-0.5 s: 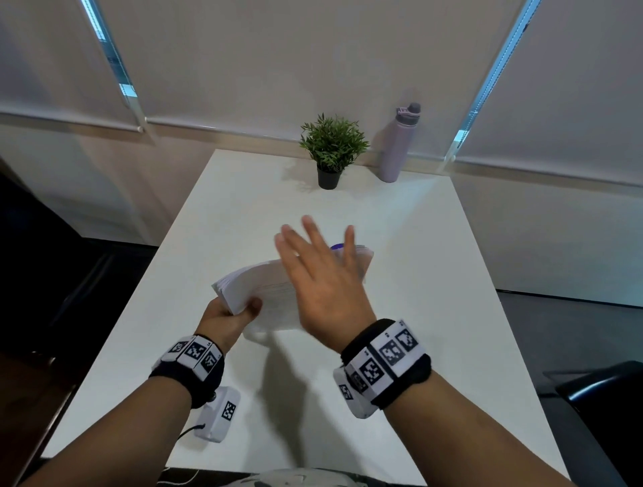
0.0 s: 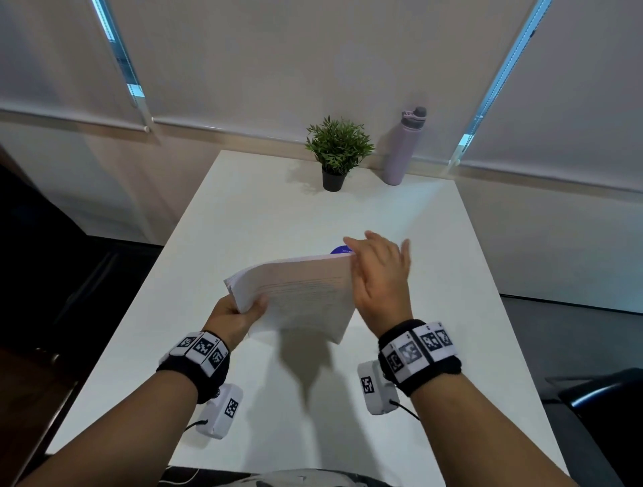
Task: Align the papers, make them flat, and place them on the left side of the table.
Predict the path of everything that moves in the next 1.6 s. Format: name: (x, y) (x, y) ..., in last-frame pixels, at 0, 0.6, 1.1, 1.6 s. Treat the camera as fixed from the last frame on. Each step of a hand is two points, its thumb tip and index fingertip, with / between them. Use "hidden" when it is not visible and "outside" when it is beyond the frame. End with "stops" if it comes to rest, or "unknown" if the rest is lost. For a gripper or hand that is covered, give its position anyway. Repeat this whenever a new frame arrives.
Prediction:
stack of printed white papers: (298, 294) (283, 291) (297, 243) (248, 251)
left hand: (268, 296)/(264, 295) (244, 268)/(248, 275) (270, 300)/(272, 295) (236, 289)/(233, 281)
right hand: (355, 259)/(343, 240) (332, 298)/(327, 290) (342, 258)/(340, 252) (340, 351)/(342, 320)

